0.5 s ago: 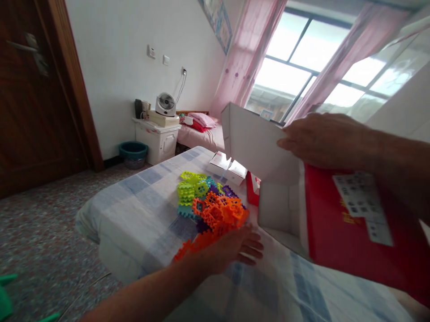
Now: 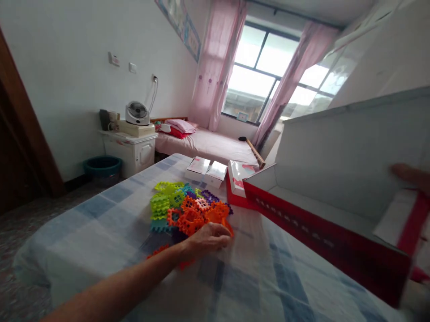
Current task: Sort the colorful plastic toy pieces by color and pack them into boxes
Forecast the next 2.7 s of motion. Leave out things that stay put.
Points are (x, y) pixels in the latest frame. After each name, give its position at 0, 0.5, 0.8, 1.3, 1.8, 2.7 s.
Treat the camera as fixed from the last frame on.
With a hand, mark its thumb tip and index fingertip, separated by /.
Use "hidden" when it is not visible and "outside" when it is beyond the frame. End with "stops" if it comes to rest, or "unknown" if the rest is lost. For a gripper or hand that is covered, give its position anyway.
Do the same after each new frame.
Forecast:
red printed shoebox with hinged lid: hidden hidden (305, 204) (295, 203) stops
pile of colorful plastic toy pieces: (188, 215) (200, 217) (200, 217) (200, 217) (199, 217) (189, 219)
left hand: (231, 242)/(233, 248) (271, 268)/(276, 275) (264, 265)/(272, 267) (269, 267)/(276, 269) (171, 291)/(186, 272) (244, 271)/(245, 263)

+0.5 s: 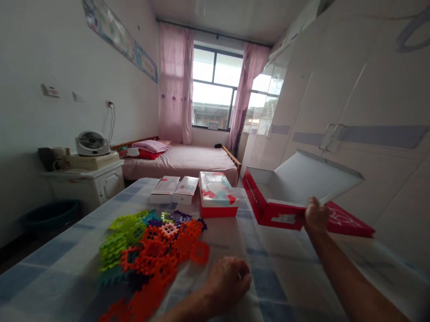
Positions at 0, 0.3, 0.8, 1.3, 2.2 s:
red printed shoebox with hinged lid: hidden (272, 197) (262, 199) stops
pile of colorful plastic toy pieces: (151, 255) (151, 255) (151, 255) (158, 248) (151, 254)
left hand: (245, 277)/(252, 283) (242, 275)/(251, 274) (244, 277)/(252, 276) outside (220, 292)/(222, 281)

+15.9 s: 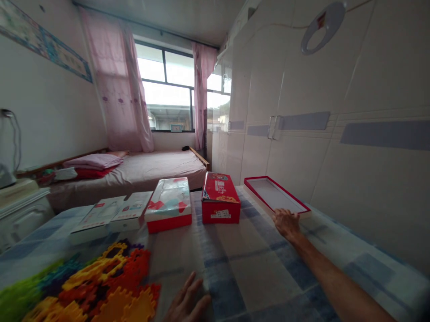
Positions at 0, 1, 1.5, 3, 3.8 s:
pile of colorful plastic toy pieces: (87, 288) (92, 318) (115, 308) (143, 297) (151, 294)
right hand: (276, 215)/(274, 213) outside/(132, 284) (152, 308)/(161, 262) (174, 270)/(178, 245) (178, 263)/(181, 244)

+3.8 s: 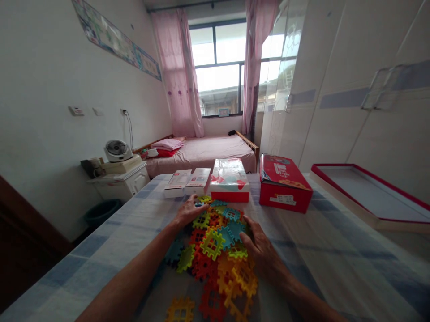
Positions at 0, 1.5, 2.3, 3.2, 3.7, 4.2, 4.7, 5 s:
pile of colorful plastic toy pieces: (215, 248) (216, 253) (219, 263) (219, 263) (221, 258) (223, 258) (241, 259) (245, 261)
left hand: (210, 205)/(202, 198) (219, 208)/(215, 210) (221, 207)/(220, 207) (160, 236)/(161, 225) (177, 223)/(184, 218) (181, 228)/(186, 221) (207, 223)/(211, 216) (251, 228)/(257, 217)
right hand: (243, 232)/(242, 216) (251, 226)/(250, 216) (303, 226)/(296, 216) (317, 241)/(311, 221) outside (219, 262)/(214, 256) (258, 237)/(251, 229) (265, 232)/(257, 224)

